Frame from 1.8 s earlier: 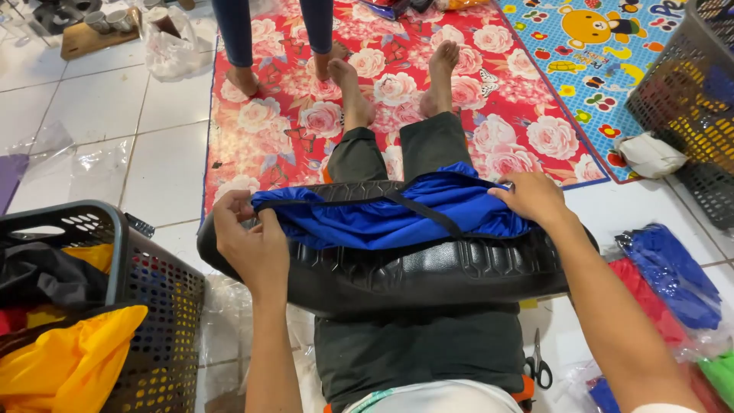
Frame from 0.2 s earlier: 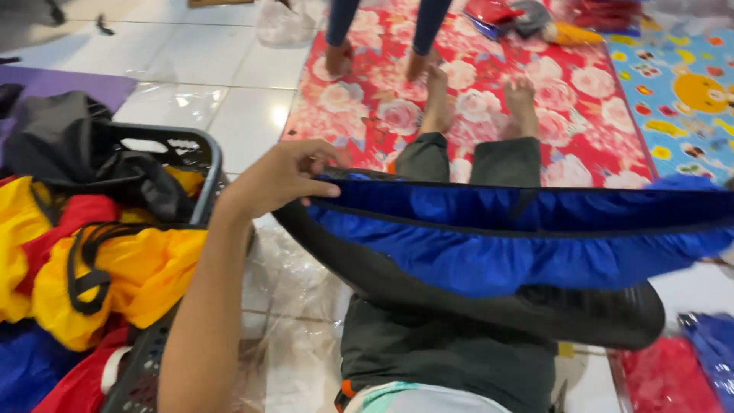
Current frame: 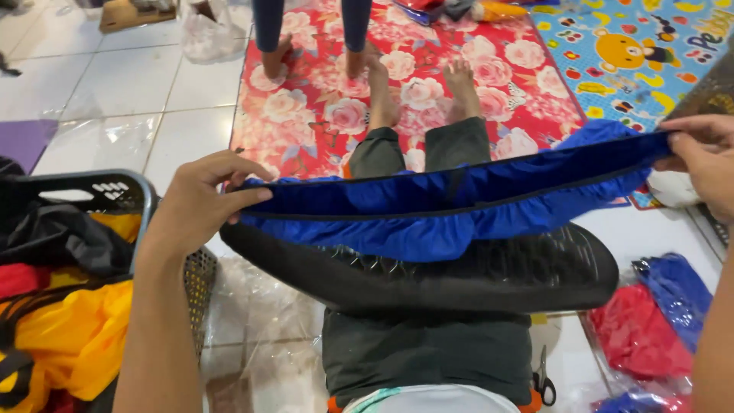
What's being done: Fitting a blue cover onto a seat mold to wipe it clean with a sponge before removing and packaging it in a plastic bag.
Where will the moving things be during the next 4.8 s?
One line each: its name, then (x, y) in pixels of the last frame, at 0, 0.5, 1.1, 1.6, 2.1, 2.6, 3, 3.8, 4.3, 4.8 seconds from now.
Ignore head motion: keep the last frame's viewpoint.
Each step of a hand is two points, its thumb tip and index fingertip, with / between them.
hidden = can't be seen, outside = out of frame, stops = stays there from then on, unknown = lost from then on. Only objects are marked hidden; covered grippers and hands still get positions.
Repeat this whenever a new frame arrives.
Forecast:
blue fabric seat cover: (453, 206) (432, 201) (449, 180) (437, 207) (440, 211) (434, 231) (446, 224) (430, 230) (423, 232) (430, 233)
left hand: (271, 192)/(271, 181) (272, 213)/(278, 193) (273, 191)/(274, 179) (280, 254)/(294, 234) (277, 246)/(295, 242) (271, 281)/(285, 273) (307, 261)/(298, 261) (429, 215)/(412, 199) (430, 216)/(414, 201) (505, 282)/(514, 258)
right hand: (673, 133)/(663, 124) (619, 193)/(607, 189) (651, 166)/(650, 165) (600, 239)/(598, 230) (612, 249)/(606, 249) (603, 283)/(595, 283) (609, 254)/(607, 253) (449, 211)/(465, 194) (564, 216)/(558, 199) (606, 299)/(567, 301)

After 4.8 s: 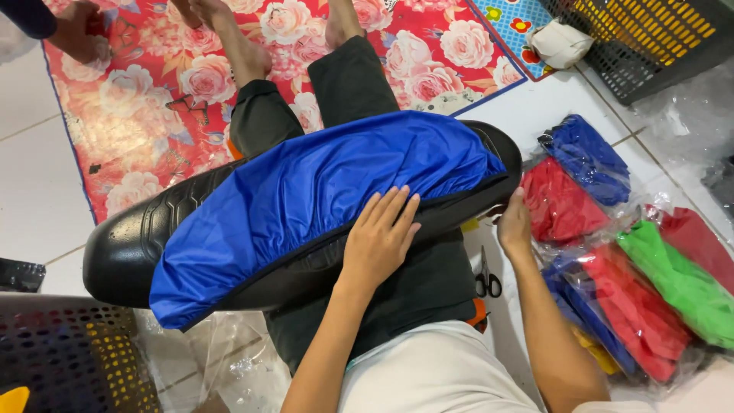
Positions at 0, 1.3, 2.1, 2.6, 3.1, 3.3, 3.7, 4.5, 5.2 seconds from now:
blue fabric seat cover: (327, 201) (311, 208) (306, 209) (307, 205) (307, 206) (307, 202) (302, 210) (300, 223) (288, 229)
yellow sponge: (469, 226) (494, 155) (427, 122) (369, 199) (418, 98) (352, 195) (407, 111) (375, 121) (354, 129)
left hand: (420, 221)/(419, 195) (418, 227)/(417, 205) (416, 230)/(414, 208) (387, 240)/(382, 218) (357, 227)/(361, 214) (360, 227)/(363, 218) (356, 234)/(361, 234) (354, 265)/(349, 244) (328, 272)/(310, 252)
right hand: (522, 189)/(492, 202) (490, 150)/(499, 135) (427, 118)/(433, 102) (364, 196)/(361, 178) (422, 89)/(429, 68) (347, 189)/(337, 173) (414, 104)/(423, 91) (377, 113)/(379, 100) (358, 118)/(358, 105)

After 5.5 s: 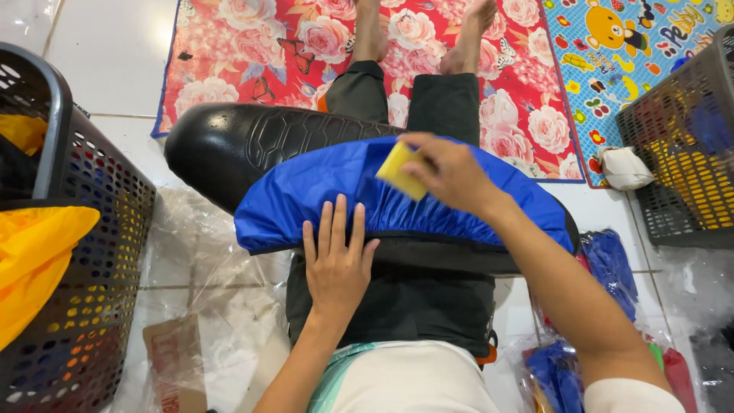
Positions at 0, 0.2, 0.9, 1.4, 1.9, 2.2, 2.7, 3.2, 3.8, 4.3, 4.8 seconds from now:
blue fabric seat cover: (396, 206) (405, 200) (394, 209) (378, 210) (368, 206) (381, 198) (381, 207) (401, 199) (408, 202) (413, 201) (468, 211)
yellow sponge: (404, 171) (376, 193) (356, 211) (338, 165) (332, 128) (233, 240) (344, 151) (583, 305) (506, 328) stops
left hand: (377, 237)/(362, 206) (374, 239)/(350, 209) (373, 246)/(379, 238) (360, 244)/(363, 224) (357, 246)/(358, 223) (357, 246)/(359, 228) (360, 247)/(362, 224) (290, 248)/(285, 231) (235, 241)/(234, 234) (263, 252)/(259, 238) (303, 264)/(293, 255)
right hand: (400, 166)/(399, 139) (365, 186)/(360, 171) (346, 207)/(341, 189) (337, 161)/(341, 136) (336, 116)/(342, 99) (232, 237)/(231, 226) (344, 137)/(351, 130) (596, 293)/(594, 287) (591, 282)/(574, 293) (562, 249)/(567, 256) (643, 237)/(651, 239)

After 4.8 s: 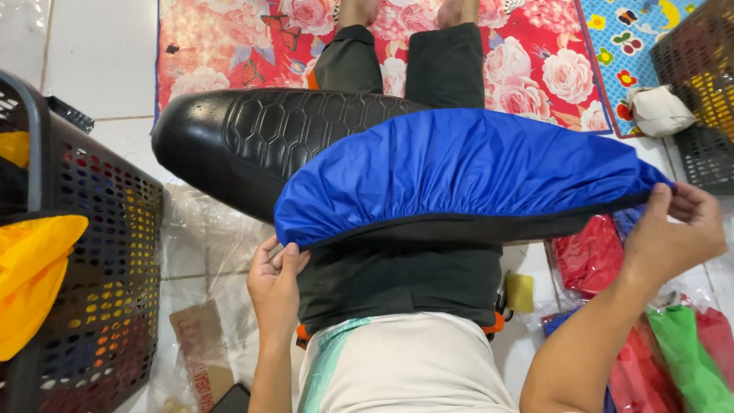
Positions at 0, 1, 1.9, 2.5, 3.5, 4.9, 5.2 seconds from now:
blue fabric seat cover: (464, 174) (376, 182) (379, 179) (412, 147) (411, 150) stops
yellow sponge: (520, 293) (520, 293) (520, 293) (520, 293) (520, 293) (524, 290) (559, 233)
left hand: (290, 245)/(284, 236) (302, 247)/(291, 241) (304, 219)/(291, 207) (295, 188)/(288, 174) (315, 185)/(318, 180) (444, 231)/(459, 204) (434, 233)/(461, 205)
right hand: (666, 185)/(674, 186) (302, 247)/(325, 265) (440, 229)/(473, 240) (508, 191)/(525, 186) (484, 204)/(489, 203) (516, 289)/(538, 282) (563, 236)/(558, 213)

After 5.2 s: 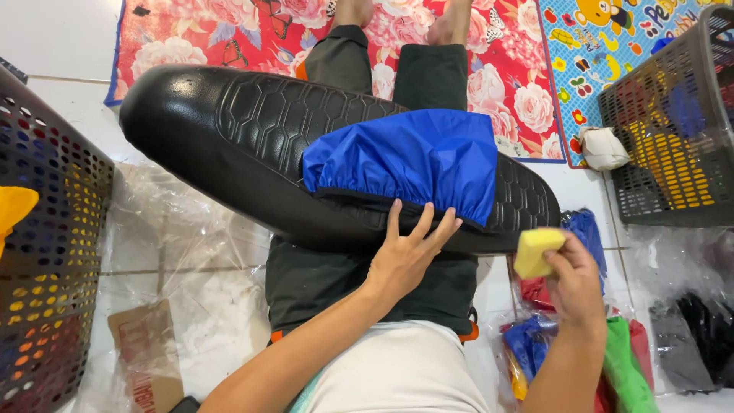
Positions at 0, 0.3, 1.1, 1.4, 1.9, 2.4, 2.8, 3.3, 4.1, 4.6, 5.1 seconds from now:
blue fabric seat cover: (407, 164) (401, 162) (392, 164) (399, 169) (400, 169) (398, 172) (399, 166) (391, 166) (404, 164) stops
yellow sponge: (537, 252) (441, 181) (418, 176) (422, 98) (391, 100) (333, 121) (396, 107) (390, 146) (522, 120) (572, 176) (495, 302)
left hand: (428, 245)/(459, 220) (428, 247)/(457, 220) (426, 229)/(436, 209) (418, 229)/(432, 208) (411, 229)/(433, 202) (414, 232)/(431, 204) (404, 240)/(445, 206) (412, 236)/(451, 210) (412, 247)/(450, 217) (411, 244)/(453, 211) (415, 213)/(429, 205)
right hand: (541, 255)/(538, 234) (452, 183)/(437, 170) (445, 174)/(428, 160) (437, 101)/(437, 82) (415, 102)/(415, 87) (366, 121)/(359, 101) (438, 105)/(435, 93) (424, 152)/(420, 134) (515, 123)/(519, 114) (559, 184)/(566, 175) (498, 293)/(515, 281)

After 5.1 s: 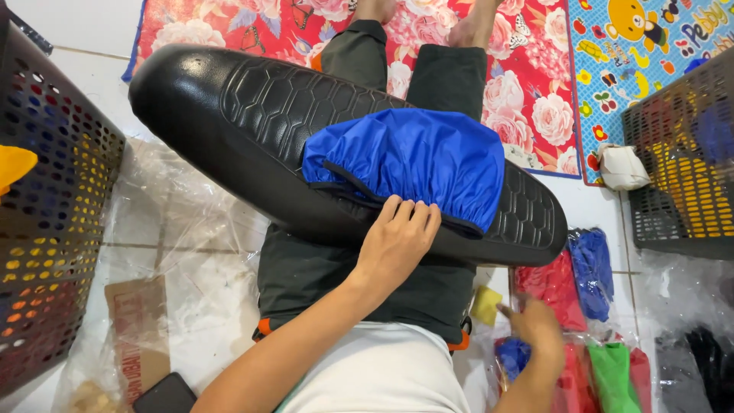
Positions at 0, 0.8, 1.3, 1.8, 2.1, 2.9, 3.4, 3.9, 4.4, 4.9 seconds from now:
blue fabric seat cover: (407, 164) (419, 171) (422, 167) (445, 162) (446, 168) (432, 154) (424, 157) (423, 159) (412, 163) (416, 169)
left hand: (417, 213)/(431, 206) (445, 235)/(450, 230) (346, 194)/(296, 168) (442, 206)/(446, 184) (432, 213)/(457, 200) (424, 220)/(441, 210) (420, 219)/(440, 210) (424, 218)/(444, 205) (426, 219)/(429, 214) (422, 213)/(424, 221)
right hand: (497, 304)/(516, 295) (483, 223)/(515, 207) (494, 213)/(451, 167) (484, 231)/(485, 190) (537, 241)/(513, 236) (445, 201)/(471, 181) (433, 213)/(445, 186) (476, 182)/(469, 137) (415, 164)/(396, 146) (418, 122)/(400, 106)

